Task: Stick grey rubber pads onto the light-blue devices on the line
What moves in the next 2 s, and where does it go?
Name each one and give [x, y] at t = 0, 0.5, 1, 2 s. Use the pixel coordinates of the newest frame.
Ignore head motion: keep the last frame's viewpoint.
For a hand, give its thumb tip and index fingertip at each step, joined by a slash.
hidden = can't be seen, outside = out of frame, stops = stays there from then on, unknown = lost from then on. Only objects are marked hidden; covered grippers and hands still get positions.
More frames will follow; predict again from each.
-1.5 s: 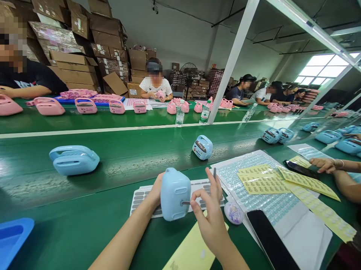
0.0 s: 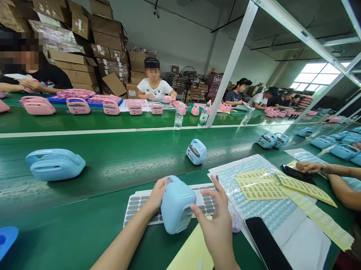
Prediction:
grey rubber pad: [187, 209] [185, 201] [186, 203] [188, 205]
grey rubber pad: [217, 178] [219, 184] [221, 189] [216, 176]
right hand: [193, 203]/[198, 197] [191, 197]/[193, 188] [193, 204]/[190, 203] [197, 202]/[195, 207]

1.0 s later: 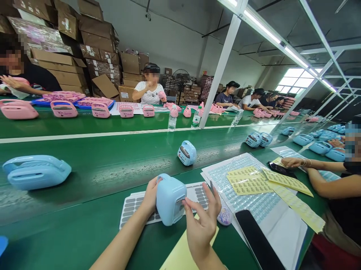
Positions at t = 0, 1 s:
grey rubber pad: [212, 185] [207, 173]

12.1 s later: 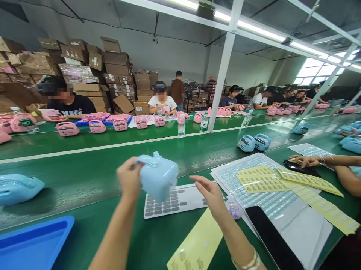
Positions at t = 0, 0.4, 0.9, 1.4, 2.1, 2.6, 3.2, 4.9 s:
light-blue device with handle: [159, 176] [109, 172] [98, 172] stops
light-blue device with handle: hidden [158, 165] [157, 169] [153, 202] hidden hidden [176, 213] [174, 210]
grey rubber pad: hidden hidden hidden hidden hidden [179, 207] [174, 212] [171, 205]
grey rubber pad: hidden hidden hidden hidden [183, 176] [191, 168] [186, 172] [181, 169]
left hand: [143, 163]/[144, 167] [103, 160]/[102, 159] [153, 163]/[162, 160] [160, 184]/[162, 186] unknown
right hand: [196, 183]/[190, 179] [189, 202]/[187, 205] [190, 207]/[185, 206] [190, 209]/[185, 212] [185, 198]/[184, 180] [186, 199]/[193, 173] [179, 205]/[186, 177] [174, 200]/[182, 175]

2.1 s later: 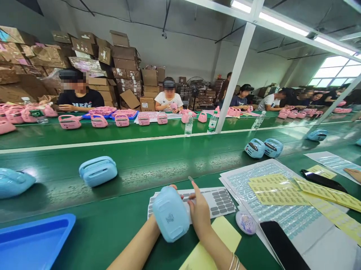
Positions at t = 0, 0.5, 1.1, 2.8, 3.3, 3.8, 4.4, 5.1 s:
light-blue device with handle: hidden hidden [182, 221] [181, 217] [175, 211] [177, 212] [176, 210] [176, 209]
grey rubber pad: hidden [188, 218] [182, 223] [180, 215] [171, 201] [176, 203] [174, 201] [173, 198]
grey rubber pad: [190, 178] [203, 173] [197, 178] [191, 174] [188, 202] [183, 235] [182, 234] [182, 227]
right hand: [192, 203]/[190, 184] [197, 210]/[204, 179] [189, 216]/[196, 183] [183, 210]/[191, 181] [197, 208]/[197, 215] [196, 226]/[184, 231] [195, 224]/[184, 228] [185, 220]/[187, 195]

